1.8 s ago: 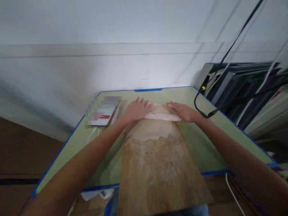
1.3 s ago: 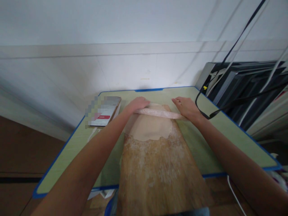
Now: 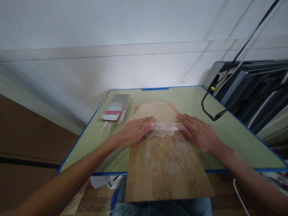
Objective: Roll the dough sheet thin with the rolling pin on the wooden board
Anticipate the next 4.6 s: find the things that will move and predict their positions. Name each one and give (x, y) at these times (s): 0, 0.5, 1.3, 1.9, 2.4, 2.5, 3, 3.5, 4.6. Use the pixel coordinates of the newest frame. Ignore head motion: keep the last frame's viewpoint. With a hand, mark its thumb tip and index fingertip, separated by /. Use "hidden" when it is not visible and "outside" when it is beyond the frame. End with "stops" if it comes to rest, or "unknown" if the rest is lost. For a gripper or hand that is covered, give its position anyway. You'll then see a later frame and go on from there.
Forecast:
wooden rolling pin: (163, 127) (166, 135) (160, 121) (158, 126) (160, 129) (160, 130) (162, 137) (163, 144) (158, 133)
left hand: (151, 124)/(154, 120) (156, 158)/(159, 136) (144, 124)/(140, 123) (136, 121)/(130, 129) (136, 127)/(130, 134) (137, 128)/(130, 135) (136, 138)/(130, 143) (136, 150)/(130, 150) (137, 132)/(132, 139)
right hand: (180, 127)/(176, 118) (183, 145)/(179, 127) (184, 115)/(188, 124) (181, 119)/(189, 128) (183, 124)/(189, 133) (183, 126)/(188, 133) (184, 139)/(190, 138) (189, 152)/(191, 142) (180, 128)/(186, 131)

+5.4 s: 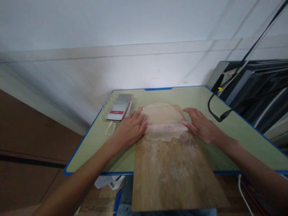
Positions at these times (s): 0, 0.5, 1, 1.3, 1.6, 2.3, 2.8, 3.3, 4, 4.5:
wooden rolling pin: (163, 128) (161, 118) (161, 114) (161, 115) (161, 117) (162, 118) (162, 118) (162, 117) (164, 125) (162, 113)
left hand: (146, 122)/(145, 118) (149, 106)/(146, 110) (148, 98)/(146, 106) (149, 101)/(147, 107) (151, 106)/(151, 108) (159, 110)/(155, 111) (159, 111)/(155, 111) (155, 112)/(150, 111) (159, 128)/(155, 115) (158, 104)/(151, 109)
right hand: (182, 122)/(181, 114) (176, 101)/(175, 100) (176, 99)/(176, 98) (175, 100)/(174, 101) (173, 101)/(171, 102) (163, 106)/(161, 103) (162, 107)/(160, 104) (171, 107)/(169, 104) (176, 124)/(173, 112) (170, 105)/(169, 107)

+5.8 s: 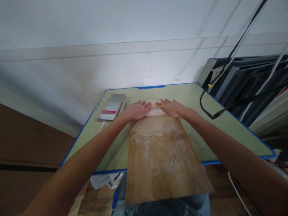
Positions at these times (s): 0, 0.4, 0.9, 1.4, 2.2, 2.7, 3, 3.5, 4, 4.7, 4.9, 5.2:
wooden rolling pin: (156, 112) (155, 117) (155, 125) (155, 111) (155, 108) (155, 113) (155, 118) (154, 112) (155, 109) (154, 114) stops
right hand: (160, 106)/(156, 103) (160, 112)/(155, 108) (164, 125)/(157, 117) (157, 102)/(157, 104) (154, 101)/(153, 103) (153, 105)/(153, 106) (154, 114)/(153, 114) (153, 104)/(154, 106) (154, 101)/(153, 100) (153, 110)/(153, 113) stops

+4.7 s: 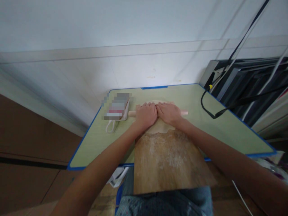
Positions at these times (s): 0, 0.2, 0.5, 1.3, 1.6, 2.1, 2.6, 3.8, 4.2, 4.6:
wooden rolling pin: (158, 113) (158, 115) (159, 115) (158, 110) (158, 113) (158, 113) (158, 113) (158, 117) (158, 112) (157, 107)
left hand: (155, 107)/(154, 109) (155, 111)/(154, 113) (156, 110)/(155, 110) (155, 104)/(153, 106) (156, 108)/(154, 110) (155, 109)/(153, 110) (155, 106)/(153, 110) (155, 115)/(155, 110) (155, 106)/(155, 107) (155, 97)/(152, 102)
right hand: (157, 108)/(157, 111) (158, 111)/(156, 113) (158, 110)/(156, 111) (157, 103)/(157, 107) (157, 108)/(157, 111) (158, 110)/(157, 109) (157, 107)/(157, 109) (157, 114)/(155, 111) (157, 106)/(155, 108) (156, 97)/(159, 99)

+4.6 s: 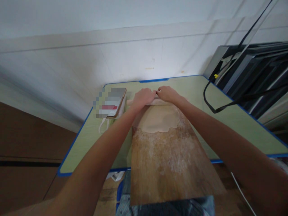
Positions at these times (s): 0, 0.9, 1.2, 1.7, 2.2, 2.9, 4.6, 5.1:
wooden rolling pin: (157, 102) (157, 108) (158, 114) (158, 108) (156, 102) stops
left hand: (154, 91)/(151, 96) (155, 103)/(155, 101) (156, 112)/(156, 104) (155, 99)/(154, 100) (153, 93)/(150, 92) (157, 102)/(155, 98) (154, 96)/(152, 93) (157, 99)/(155, 95)
right hand: (156, 91)/(158, 93) (157, 102)/(154, 99) (157, 111)/(155, 105) (157, 100)/(157, 103) (155, 93)/(156, 95) (157, 97)/(155, 100) (156, 93)/(155, 91) (156, 95)/(155, 97)

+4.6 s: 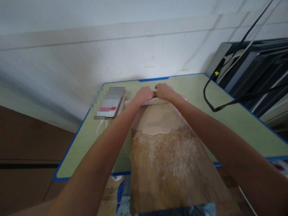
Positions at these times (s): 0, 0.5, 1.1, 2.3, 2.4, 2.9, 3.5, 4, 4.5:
wooden rolling pin: (156, 101) (156, 103) (157, 110) (155, 102) (155, 102) (156, 108) (157, 110) (155, 102) (155, 102)
left hand: (155, 96)/(152, 92) (157, 99)/(156, 95) (156, 105)/(154, 108) (153, 94)/(151, 96) (153, 94)/(151, 95) (154, 101)/(152, 104) (156, 106)/(155, 107) (149, 93)/(149, 93) (149, 93)/(147, 94)
right hand: (156, 92)/(155, 90) (156, 95)/(155, 97) (159, 104)/(159, 108) (155, 93)/(155, 94) (155, 93)/(155, 94) (157, 99)/(157, 102) (157, 104)/(157, 106) (154, 93)/(154, 92) (154, 94)/(154, 95)

